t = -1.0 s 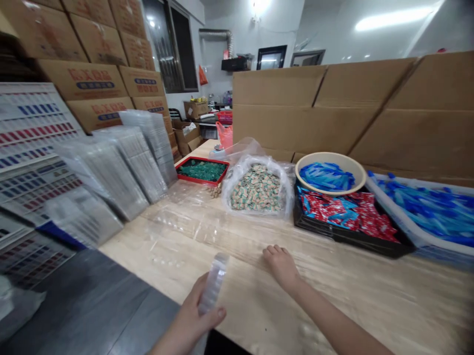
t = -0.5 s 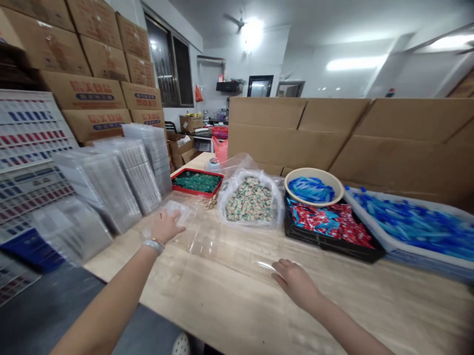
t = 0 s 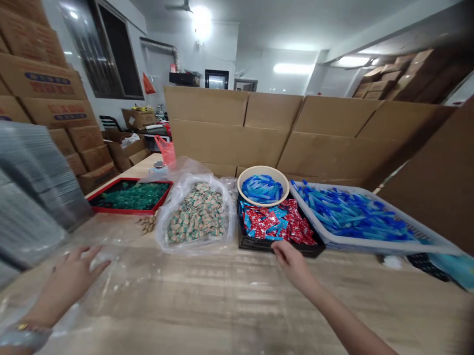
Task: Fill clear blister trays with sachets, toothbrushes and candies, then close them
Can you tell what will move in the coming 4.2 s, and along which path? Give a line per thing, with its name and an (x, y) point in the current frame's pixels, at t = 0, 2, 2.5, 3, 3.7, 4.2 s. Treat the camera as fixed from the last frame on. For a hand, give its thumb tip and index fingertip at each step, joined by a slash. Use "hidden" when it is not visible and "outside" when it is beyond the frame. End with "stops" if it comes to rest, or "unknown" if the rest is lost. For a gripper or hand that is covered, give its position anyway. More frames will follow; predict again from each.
bunch of red sachets: hidden (310, 286) hidden hidden (222, 290) (237, 316)
red patterned sachet: hidden hidden hidden (278, 286) (295, 333) (273, 335)
left hand: (113, 255)/(109, 250) (308, 269)/(308, 276) unknown
right hand: (275, 252)/(271, 255) (338, 288)/(336, 293) (323, 278)/(316, 277) (279, 274)/(277, 276) (290, 306)/(291, 313) (276, 350)/(273, 347)

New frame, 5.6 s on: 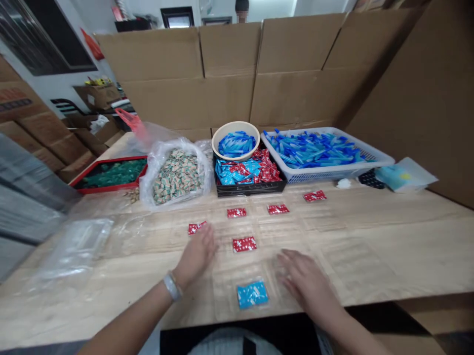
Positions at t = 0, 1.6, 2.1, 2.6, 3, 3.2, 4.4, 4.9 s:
red patterned sachet: (197, 228) hidden (205, 221) stops
bunch of blue and red sachets: hidden (238, 162) (301, 193) (372, 229) (329, 213) (287, 202) hidden hidden
red patterned sachet: hidden (277, 165) (337, 216) (355, 214) (355, 214) (347, 216) (333, 223) (333, 223)
red patterned sachet: hidden hidden hidden (384, 228) (388, 272) (375, 266) stops
left hand: (220, 255)/(220, 237) (235, 158)/(237, 156) (303, 186)/(304, 186) (388, 228)/(379, 225) (336, 215)/(331, 217) (293, 197)/(289, 200) (274, 160)/(277, 157) (294, 160)/(296, 158)
right hand: (280, 274)/(276, 257) (281, 162)/(275, 158) (343, 209)/(346, 206) (398, 225)/(390, 221) (401, 267)/(392, 266) (350, 220)/(345, 211) (293, 150)/(295, 143) (310, 155)/(305, 151)

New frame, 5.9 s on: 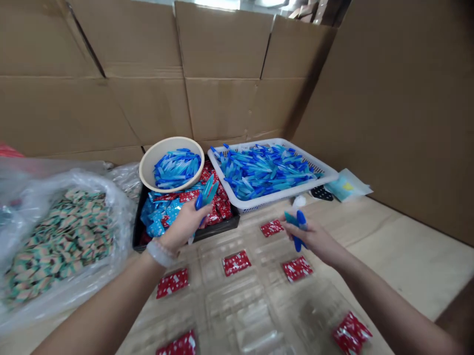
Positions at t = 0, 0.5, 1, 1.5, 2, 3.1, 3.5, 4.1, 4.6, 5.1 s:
blue travel toothbrush: (296, 222) (282, 224) (292, 218) (258, 219) stops
blue travel toothbrush: hidden hidden (232, 246) (240, 286) (241, 290) (232, 289) stops
blue travel toothbrush: (297, 237) (267, 233) (282, 226) (266, 226) (301, 251) (281, 253) stops
blue travel toothbrush: hidden hidden hidden (229, 302) (233, 303) (271, 353) (269, 340) (266, 353) stops
blue travel toothbrush: hidden hidden hidden hidden hidden (330, 312) (315, 304) (320, 305) stops
blue travel toothbrush: hidden hidden hidden hidden hidden hidden hidden hidden (277, 155) (290, 155)
right hand: (288, 224)/(283, 222) (269, 234)/(261, 229) (286, 228)/(269, 218) (273, 222)/(261, 214) (310, 257)/(302, 256) (356, 335)/(336, 321) (327, 350)/(311, 306) (273, 186)/(268, 171) (274, 163)/(274, 158) (282, 157)/(283, 157)

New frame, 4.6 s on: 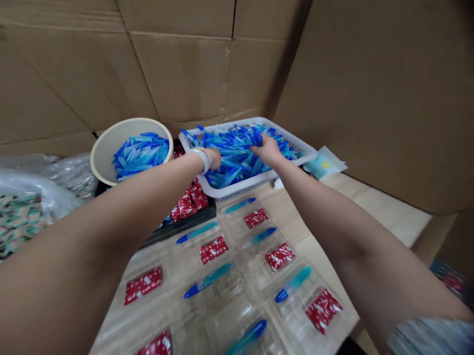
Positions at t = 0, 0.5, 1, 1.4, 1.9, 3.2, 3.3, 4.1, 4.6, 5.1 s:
bunch of blue toothbrushes: hidden (192, 176) outside outside outside hidden hidden hidden hidden hidden
blue travel toothbrush: (256, 138) (268, 137) (137, 261) (129, 270) stops
blue travel toothbrush: hidden hidden hidden outside (21, 354) stops
blue travel toothbrush: hidden hidden hidden hidden hidden outside outside outside (136, 280) hidden
right hand: (251, 147)/(252, 141) (257, 139)/(258, 139) (109, 289)/(101, 293) outside (39, 344)/(26, 345) outside outside outside (155, 277)/(142, 273) (201, 179)/(204, 168)

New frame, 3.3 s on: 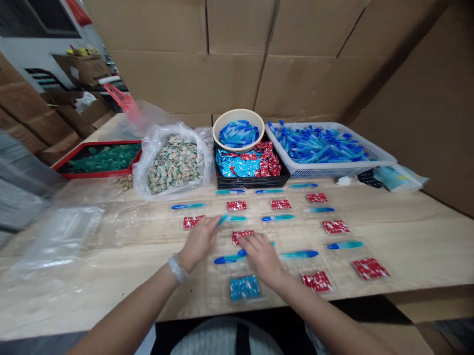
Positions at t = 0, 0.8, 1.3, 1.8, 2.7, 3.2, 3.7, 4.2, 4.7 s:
blue travel toothbrush: (256, 248) (222, 201) (251, 188) hidden hidden hidden hidden hidden hidden
left hand: (217, 226)/(222, 217) (212, 203)/(212, 192) (208, 227)/(208, 206) (207, 226)/(212, 203) (167, 175)/(167, 170) (165, 178)/(169, 171) (166, 179)/(170, 178) (170, 185)/(171, 174) (169, 185)/(172, 185)
right hand: (246, 249)/(235, 240) (233, 201)/(225, 200) (264, 188)/(255, 186) (290, 149)/(293, 143) (178, 164)/(177, 163) (176, 171)/(168, 172) (175, 176)/(170, 176) (177, 184)/(173, 184) (191, 186)/(189, 183)

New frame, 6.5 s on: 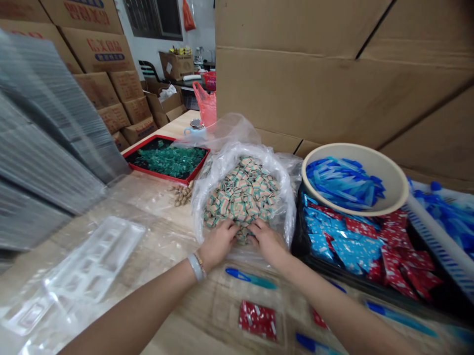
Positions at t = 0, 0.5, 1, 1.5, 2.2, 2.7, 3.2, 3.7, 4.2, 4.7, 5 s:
left hand: (236, 238)/(243, 233) (240, 245)/(243, 238) (248, 251)/(252, 251) (243, 242)/(251, 239) (248, 237)/(245, 231) (247, 228)/(245, 226) (246, 233)/(246, 228) (239, 241)/(243, 236) (242, 243)/(246, 234) (242, 253)/(249, 249) (232, 248)/(239, 245)
right hand: (251, 237)/(245, 231) (254, 237)/(248, 235) (256, 238)/(249, 238) (256, 245)/(251, 242) (252, 239)/(250, 241) (251, 229)/(256, 231) (248, 233)/(250, 234) (253, 245)/(248, 246) (248, 239)/(244, 239) (251, 231)/(244, 230) (245, 229)/(242, 230)

